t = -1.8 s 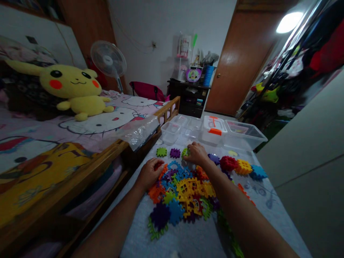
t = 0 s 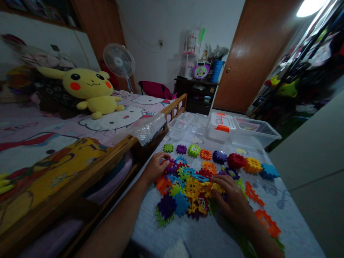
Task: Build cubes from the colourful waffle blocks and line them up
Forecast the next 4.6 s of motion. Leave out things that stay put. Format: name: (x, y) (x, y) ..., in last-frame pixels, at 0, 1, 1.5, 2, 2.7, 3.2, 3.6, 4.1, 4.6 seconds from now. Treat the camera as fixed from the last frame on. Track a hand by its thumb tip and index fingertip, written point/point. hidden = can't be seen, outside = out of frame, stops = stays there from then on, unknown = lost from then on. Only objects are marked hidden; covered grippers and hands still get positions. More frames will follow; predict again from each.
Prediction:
purple waffle block: (172, 166) (173, 168) (170, 161) (175, 168) (175, 165) (177, 158) (183, 147) stops
left hand: (169, 161)/(171, 159) (170, 172)/(177, 162) (172, 167)/(175, 153) (174, 173)/(180, 164) (172, 170)/(173, 168) (174, 167)/(179, 158) (180, 153)/(184, 145) (182, 154)/(184, 147) (186, 166)/(192, 160)

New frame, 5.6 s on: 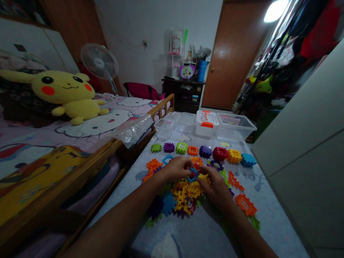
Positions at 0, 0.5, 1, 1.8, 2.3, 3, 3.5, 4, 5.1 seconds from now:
blue frame waffle block: (192, 175) (201, 176) (200, 178) (202, 177) (202, 176) (204, 175) (210, 170) (197, 175) (212, 173)
blue open waffle block: (176, 168) (176, 168) (176, 168) (178, 169) (178, 171) (180, 170) (197, 175) (196, 174) (211, 171)
left hand: (191, 175)/(193, 172) (181, 159)/(183, 157) (172, 168)/(174, 166) (172, 169)/(176, 168) (175, 167)/(177, 168) (176, 168)/(181, 168) (192, 179)/(196, 177) (165, 160)/(167, 159) (162, 162)/(163, 160)
right hand: (199, 178)/(198, 170) (202, 177)/(202, 168) (199, 183)/(200, 173) (203, 183)/(200, 169) (203, 184)/(199, 169) (204, 181)/(201, 167) (209, 174)/(208, 162) (199, 182)/(194, 167) (213, 178)/(210, 163)

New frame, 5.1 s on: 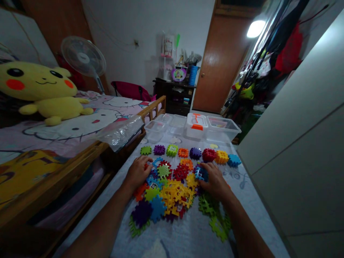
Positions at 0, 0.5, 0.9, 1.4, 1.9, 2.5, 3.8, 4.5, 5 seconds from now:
blue frame waffle block: (201, 174) (238, 158) (233, 158) stops
blue open waffle block: (200, 172) (238, 156) (233, 157) stops
solid lime green waffle block: (152, 193) (152, 193) (152, 193) (152, 193) (152, 193) (152, 193) (152, 193) (152, 194) (157, 168)
left hand: (152, 165)/(153, 164) (152, 164)/(152, 162) (151, 164)/(151, 162) (148, 164)/(152, 163) (158, 164)/(156, 162) (159, 165)/(160, 157) (154, 166)/(157, 163) (153, 191)/(156, 188) (158, 164)/(162, 161)
right hand: (202, 179)/(199, 164) (238, 163)/(234, 153) (236, 164)/(229, 153) (231, 165)/(230, 151) (212, 181)/(208, 174) (211, 180)/(207, 175) stops

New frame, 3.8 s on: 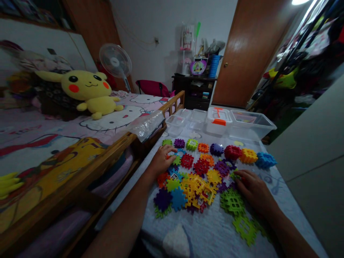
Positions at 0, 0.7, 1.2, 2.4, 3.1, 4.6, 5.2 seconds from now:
solid lime green waffle block: (173, 184) (174, 183) (179, 159) (183, 163) (186, 164) (192, 142) (192, 142)
blue window waffle block: (175, 176) (175, 176) (175, 176) (175, 176) (175, 176) (175, 176) (173, 169)
left hand: (175, 157)/(178, 155) (175, 180)/(178, 178) (180, 156)/(183, 154) (176, 175)/(185, 156) (183, 169)/(188, 164) (183, 152)/(189, 145) (172, 178)/(178, 160)

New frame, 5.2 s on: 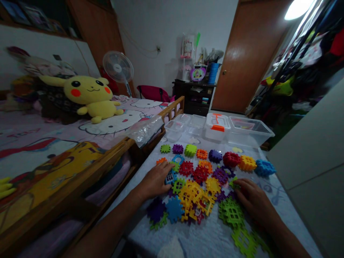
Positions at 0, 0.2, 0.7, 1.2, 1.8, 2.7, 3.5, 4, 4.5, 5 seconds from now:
blue window waffle block: (170, 177) (170, 174) (186, 182) (186, 182) (186, 182) (186, 182) (181, 175) (182, 176) (207, 172) (208, 174)
solid blue waffle block: (175, 209) (175, 209) (175, 212) (181, 197) (191, 192) (190, 190) (185, 174) (186, 176) (209, 171) (210, 173)
solid dark purple waffle block: (156, 211) (156, 211) hidden hidden (156, 210) (167, 199) stops
green lattice waffle block: (159, 223) (159, 223) (159, 223) (160, 221) (162, 219) (178, 185) stops
left hand: (169, 186)/(176, 167) (168, 183)/(175, 163) (181, 204)/(182, 181) (179, 210)/(190, 183) (160, 229)/(167, 188) (165, 169)/(168, 157) (168, 163)/(169, 161) stops
right hand: (236, 189)/(231, 184) (236, 189)/(231, 185) (236, 190)/(232, 184) (236, 190)/(232, 184) (236, 189)/(232, 184) (190, 203)/(188, 182) (185, 184)/(183, 171) (183, 188)/(184, 174) (208, 179)/(205, 167) (209, 182)/(206, 169)

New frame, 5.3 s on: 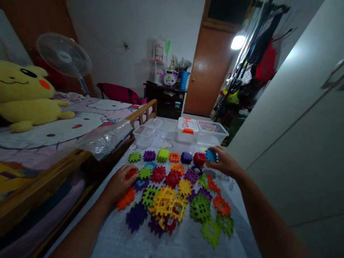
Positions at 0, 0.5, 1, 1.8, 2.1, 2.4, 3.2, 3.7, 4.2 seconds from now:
blue window waffle block: (211, 157) (225, 160) (224, 160) hidden hidden hidden hidden hidden hidden
solid blue waffle block: (212, 156) (226, 158) stops
left hand: (139, 174)/(139, 172) (139, 175)/(138, 172) (139, 175)/(138, 171) (141, 180)/(140, 172) (144, 183)/(141, 172) (147, 180)/(143, 172) (144, 183)/(144, 170) stops
right hand: (209, 162)/(207, 151) (227, 164)/(222, 154) (226, 164)/(222, 152) (209, 176)/(207, 172) (209, 178)/(206, 175) stops

